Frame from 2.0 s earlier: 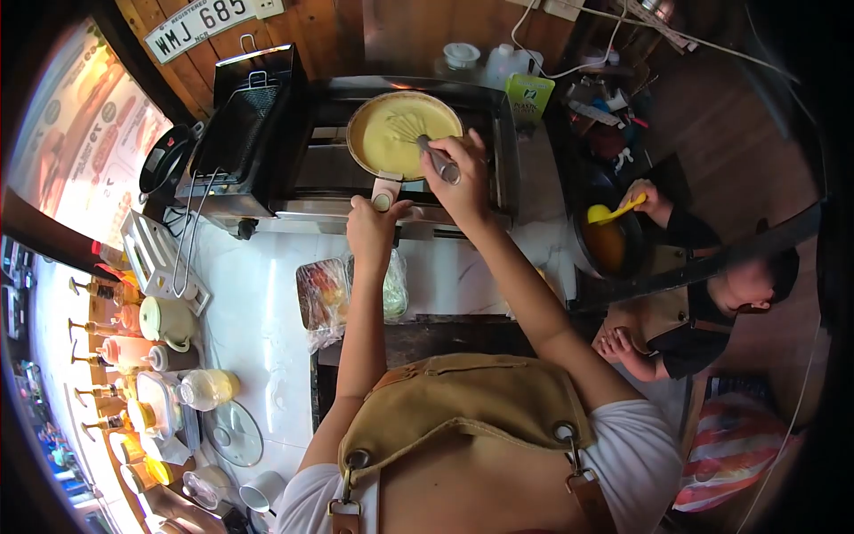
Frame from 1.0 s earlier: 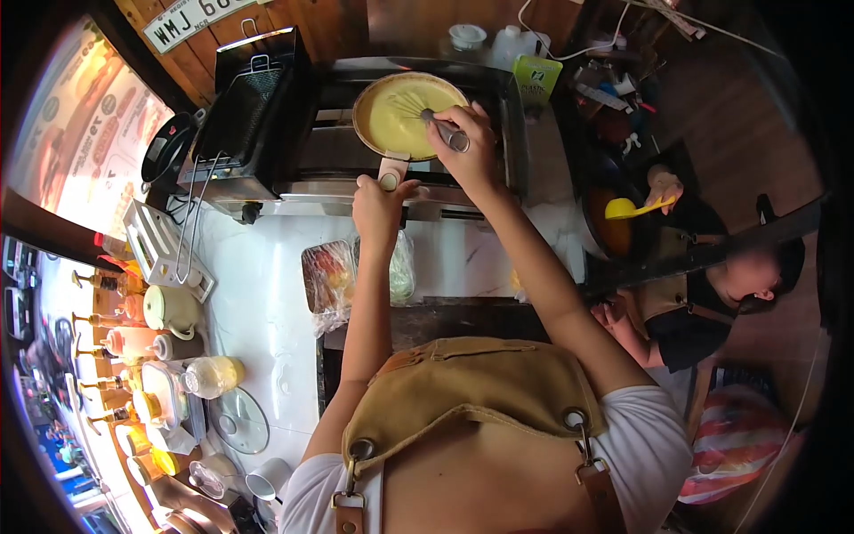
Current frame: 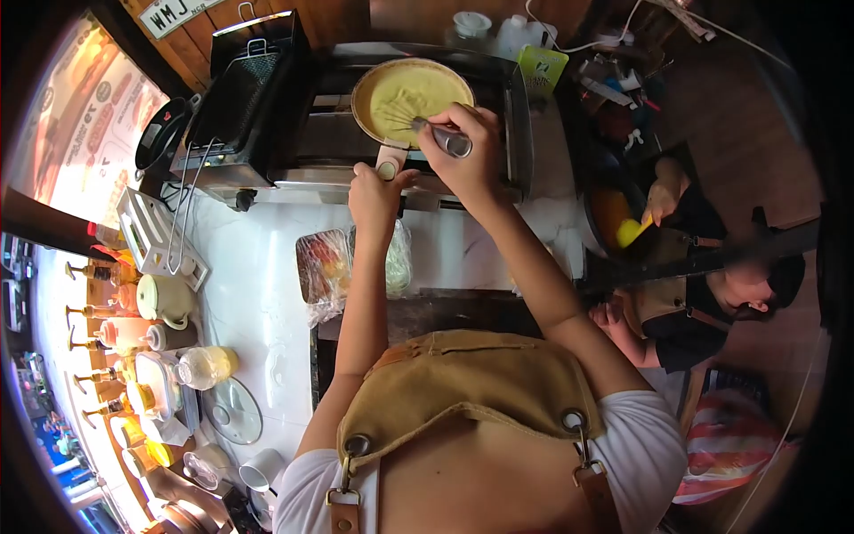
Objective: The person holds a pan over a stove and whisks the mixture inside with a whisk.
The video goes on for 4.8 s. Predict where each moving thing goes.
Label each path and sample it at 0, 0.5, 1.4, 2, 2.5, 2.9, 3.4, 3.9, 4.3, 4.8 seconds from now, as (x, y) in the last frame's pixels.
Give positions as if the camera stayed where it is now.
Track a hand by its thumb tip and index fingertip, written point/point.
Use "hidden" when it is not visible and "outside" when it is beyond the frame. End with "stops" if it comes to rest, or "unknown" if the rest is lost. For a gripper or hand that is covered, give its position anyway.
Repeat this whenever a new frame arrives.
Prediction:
metal wire whisk: (420, 124) (416, 121) (421, 115) (412, 114) (423, 111) (421, 112) (430, 117) (434, 116) (429, 119) (451, 103)
left hand: (418, 173)/(374, 178) (418, 173)/(372, 177) (416, 168)/(352, 162) (416, 170)/(355, 166) (417, 167)/(368, 176) stops
right hand: (425, 126)/(435, 124) (421, 123)/(433, 121) (426, 124)/(437, 122) (417, 127)/(428, 122) (424, 124)/(436, 124) (421, 127)/(434, 123) (441, 117)/(447, 113) (446, 114)/(450, 107) (443, 118)/(452, 112) (462, 92)/(465, 92)

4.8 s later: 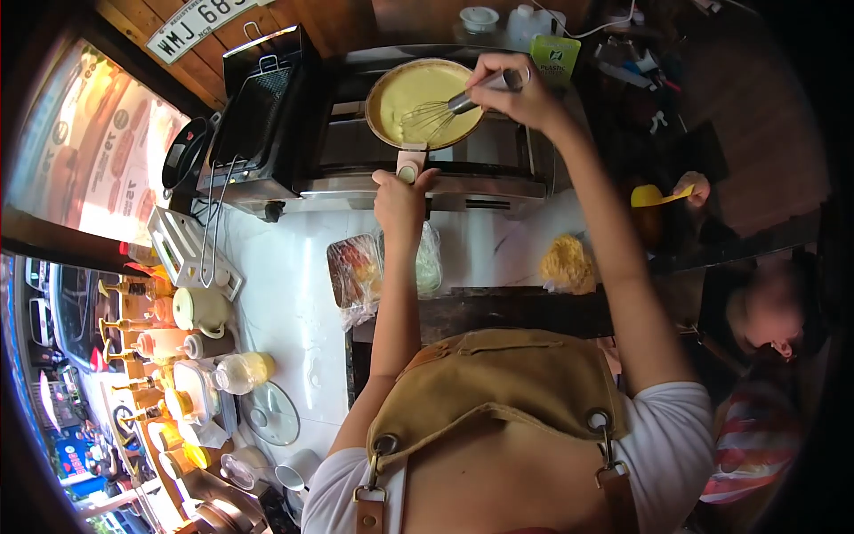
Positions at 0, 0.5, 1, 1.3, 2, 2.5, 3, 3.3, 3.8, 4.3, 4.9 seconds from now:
metal wire whisk: (460, 103) (466, 70) (480, 94) (445, 95) (445, 97) (469, 82) (496, 88) (458, 82) (496, 92) (453, 101) (455, 84)
right hand: (470, 91)/(473, 90) (457, 64)/(472, 58) (489, 85)/(494, 86) (459, 93)/(463, 91) (464, 94)/(469, 91) (482, 80)/(490, 80) (518, 72)/(523, 76) (474, 82)/(479, 79) (514, 75)/(516, 79) (476, 96)/(477, 96) (468, 86)/(472, 81)

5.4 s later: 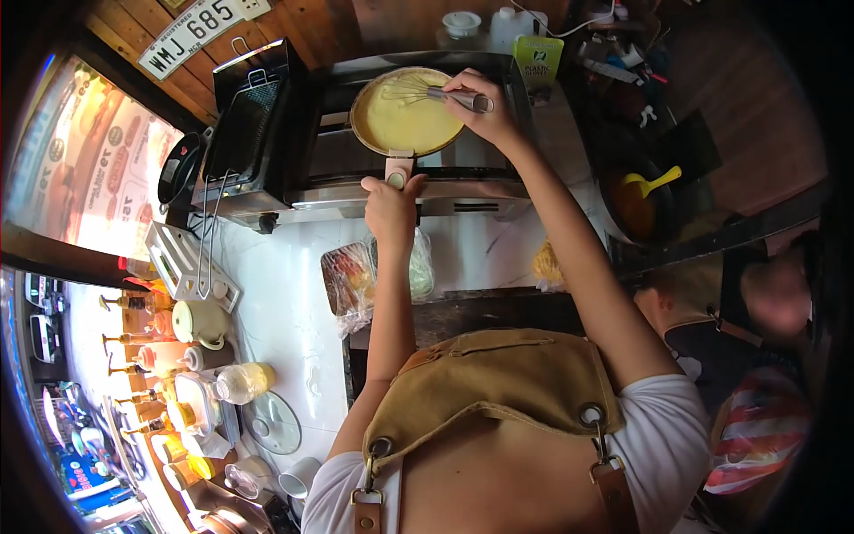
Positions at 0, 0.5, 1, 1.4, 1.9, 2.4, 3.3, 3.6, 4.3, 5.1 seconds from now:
metal wire whisk: (435, 92) (447, 98) (420, 104) (476, 105) (477, 105) (457, 114) (462, 102) (461, 121) (476, 101) (448, 122)
right hand: (447, 101)/(447, 93) (452, 103)/(456, 99) (434, 114)/(437, 103) (486, 98)/(489, 96) (490, 95)/(494, 95) (476, 111)/(482, 105) (476, 107)/(481, 104) (488, 112)/(488, 113) (494, 99)/(497, 87) (471, 116)/(476, 112)

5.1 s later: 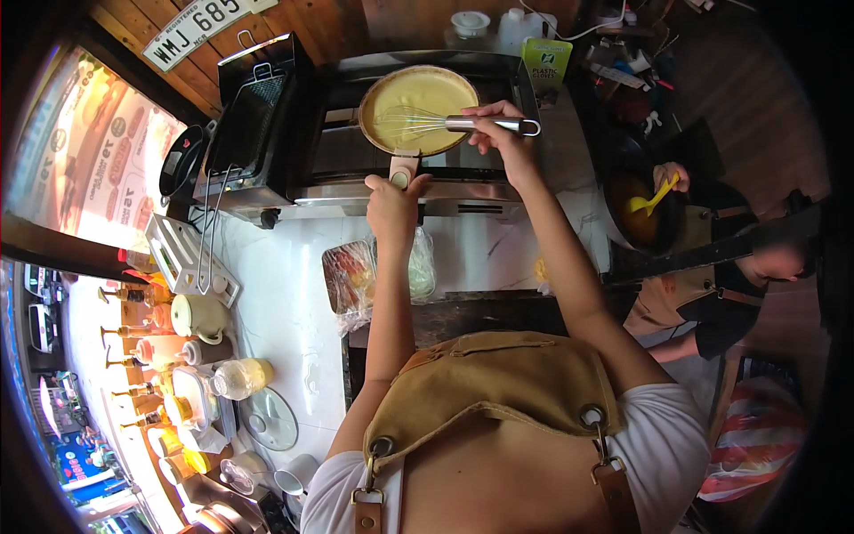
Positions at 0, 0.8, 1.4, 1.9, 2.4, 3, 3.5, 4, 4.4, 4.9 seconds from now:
right hand: (479, 117)/(484, 114) (469, 133)/(468, 123) (458, 137)/(463, 116) (456, 144)/(460, 137) (455, 148)/(457, 132) (458, 145)/(455, 136) (465, 140)/(470, 129) (459, 147)/(460, 128) (461, 141)/(468, 125) (457, 136)/(464, 121)

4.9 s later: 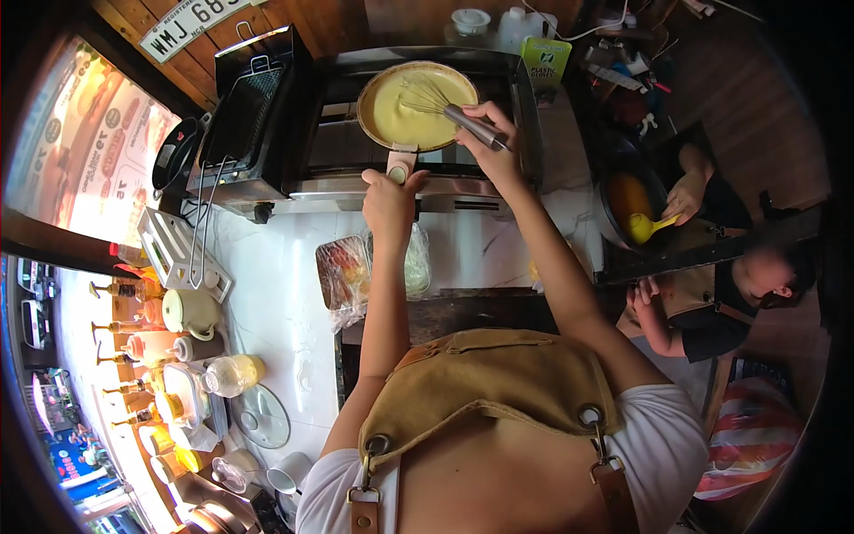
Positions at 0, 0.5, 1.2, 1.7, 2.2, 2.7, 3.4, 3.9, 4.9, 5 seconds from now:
metal wire whisk: (452, 112) (473, 111) (458, 106) (483, 106) (487, 111) (446, 114) (446, 111) (474, 92) (487, 113) (471, 123)
right hand: (456, 132)/(464, 117) (477, 126)/(483, 115) (470, 112)/(471, 107) (490, 108)/(494, 109) (499, 108)/(496, 106) (465, 111)/(463, 107) (468, 105)/(463, 102) (488, 97)/(488, 91) (496, 112)/(501, 110) (483, 124)/(486, 120)

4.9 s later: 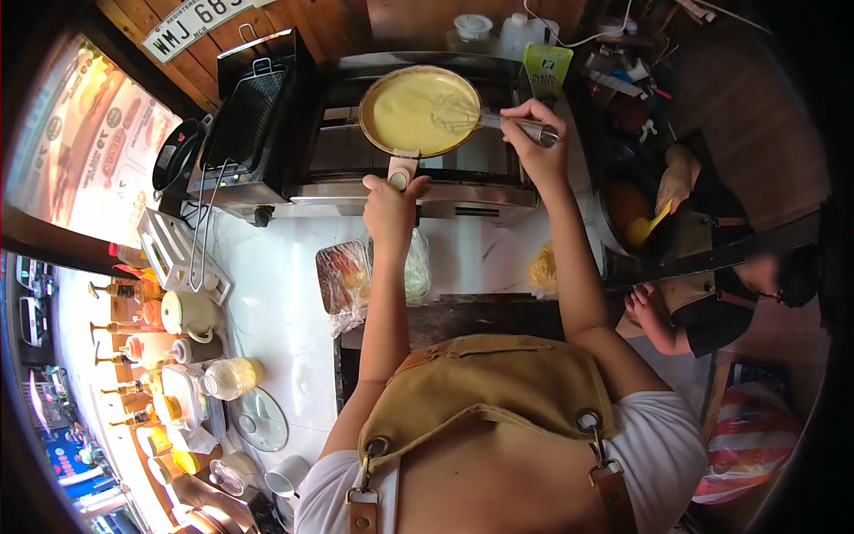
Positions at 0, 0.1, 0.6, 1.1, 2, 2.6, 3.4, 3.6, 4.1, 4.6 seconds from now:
metal wire whisk: (488, 120) (473, 130) (469, 127) (461, 114) (447, 151) (445, 152) (432, 137) (453, 116) (431, 124) (426, 122)
right hand: (498, 119)/(503, 118) (485, 131)/(488, 127) (472, 133)/(479, 126) (464, 124)/(470, 118) (457, 157)/(465, 151) (454, 160)/(463, 152) (445, 146)/(452, 136) (460, 128)/(466, 119) (440, 137)/(447, 126) (437, 128)/(443, 121)

